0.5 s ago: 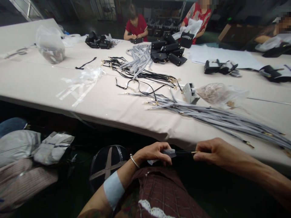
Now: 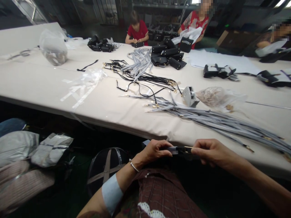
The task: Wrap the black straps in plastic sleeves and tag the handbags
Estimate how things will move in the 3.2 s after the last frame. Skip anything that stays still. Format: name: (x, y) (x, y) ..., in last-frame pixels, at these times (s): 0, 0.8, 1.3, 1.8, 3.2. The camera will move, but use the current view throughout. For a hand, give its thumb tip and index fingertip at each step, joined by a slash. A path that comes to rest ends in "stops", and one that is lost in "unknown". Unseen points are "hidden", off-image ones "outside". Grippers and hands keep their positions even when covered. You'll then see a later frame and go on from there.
black strap with gold clasps: (184, 150) (183, 156) (183, 159) (192, 156) (238, 158)
translucent plastic sleeve: (171, 150) (179, 159) (177, 158) (184, 163) (184, 152)
left hand: (172, 155)/(173, 149) (183, 166)/(181, 155) (180, 166)/(180, 153) (192, 156)/(185, 155) (182, 150)/(182, 151)
right hand: (189, 150)/(196, 157) (186, 156)/(191, 161) (185, 160)/(180, 158) (194, 161)/(190, 162) (269, 163)/(259, 165)

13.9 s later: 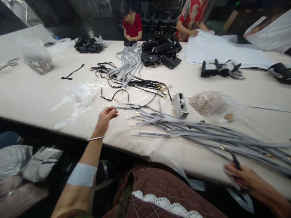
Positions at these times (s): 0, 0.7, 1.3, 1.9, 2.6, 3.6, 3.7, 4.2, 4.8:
black strap with gold clasps: (236, 162) (200, 158) (178, 202) outside hidden outside outside outside outside
translucent plastic sleeve: (239, 199) (195, 167) outside outside outside outside outside outside outside
left hand: (116, 110)/(115, 110) (195, 172)/(185, 169) outside/(168, 216) outside outside outside outside outside outside
right hand: (214, 157)/(220, 167) (202, 171)/(196, 164) outside/(179, 214) outside unknown

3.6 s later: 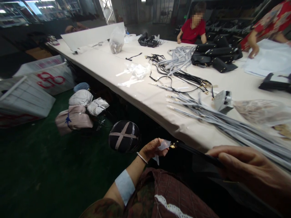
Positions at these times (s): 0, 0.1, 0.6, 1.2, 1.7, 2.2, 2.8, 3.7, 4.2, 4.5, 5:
black strap with gold clasps: (200, 156) (198, 154) (193, 154) (194, 151) (195, 145) (201, 156) (200, 154) (203, 154) (202, 160) (200, 160) (203, 164)
translucent plastic sleeve: (162, 147) (162, 148) (162, 148) (174, 150) (165, 135) (192, 153) (188, 150) (197, 153) (195, 157) (195, 157) (189, 158)
left hand: (160, 140)/(167, 150) (160, 141)/(167, 151) (160, 141)/(168, 151) (178, 151)/(178, 152) (191, 148)/(193, 145) (200, 159)/(198, 149) (193, 153)/(192, 149) (203, 156)/(200, 156) (195, 155)/(191, 157) (195, 157)/(192, 157) (194, 161)/(191, 160)
right hand: (214, 153)/(207, 161) (211, 152)/(205, 160) (205, 151)/(200, 161) (199, 154)/(200, 152) (200, 147)/(190, 142) (210, 156)/(198, 156) (207, 155)/(205, 161) (207, 161)/(197, 156) (206, 162)/(198, 158) (203, 164)/(195, 151) (211, 170)/(210, 175)

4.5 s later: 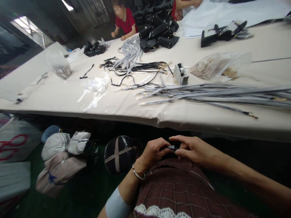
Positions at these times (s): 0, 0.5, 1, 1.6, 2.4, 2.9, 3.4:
black strap with gold clasps: (176, 148) (179, 151) (179, 149) (171, 151) (171, 153) (174, 146) (176, 149)
translucent plastic sleeve: (171, 148) (168, 152) (167, 145) (165, 137) (168, 144) (169, 141) (169, 138)
left hand: (171, 149)/(170, 149) (171, 153)/(171, 152) (178, 153)/(180, 149) (169, 144)/(166, 145) (168, 144)/(168, 149) (168, 148)/(170, 150) (171, 149)/(173, 148)
right hand: (178, 153)/(170, 142) (185, 154)/(188, 158) (177, 152)/(173, 152) (175, 155)/(165, 145) (174, 155)/(174, 154) (179, 147)/(177, 152) (175, 150)/(179, 156)

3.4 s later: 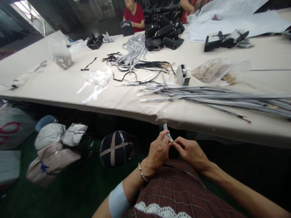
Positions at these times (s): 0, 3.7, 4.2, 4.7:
black strap with gold clasps: (173, 144) outside outside hidden
translucent plastic sleeve: (167, 133) (183, 129) (219, 145) hidden
left hand: (169, 143)/(171, 142) (183, 127)/(183, 128) unknown

